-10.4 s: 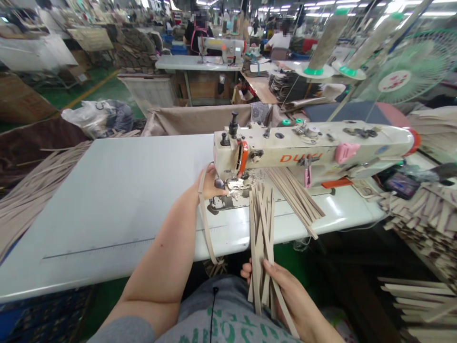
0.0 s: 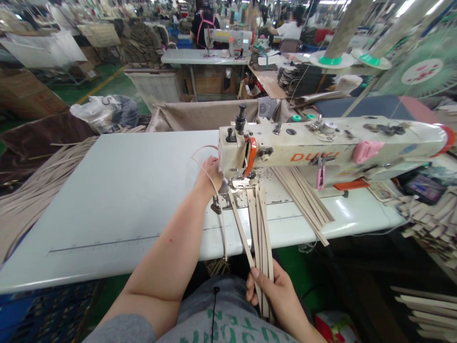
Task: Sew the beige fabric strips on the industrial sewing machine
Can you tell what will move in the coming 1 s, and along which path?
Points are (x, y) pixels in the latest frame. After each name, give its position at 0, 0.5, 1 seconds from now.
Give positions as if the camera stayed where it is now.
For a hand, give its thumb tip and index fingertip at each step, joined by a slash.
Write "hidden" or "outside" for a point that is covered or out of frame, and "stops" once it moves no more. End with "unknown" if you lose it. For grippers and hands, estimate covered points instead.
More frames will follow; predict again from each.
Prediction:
right hand: (250, 263)/(251, 271) (247, 255)/(247, 263) (246, 251)/(246, 261)

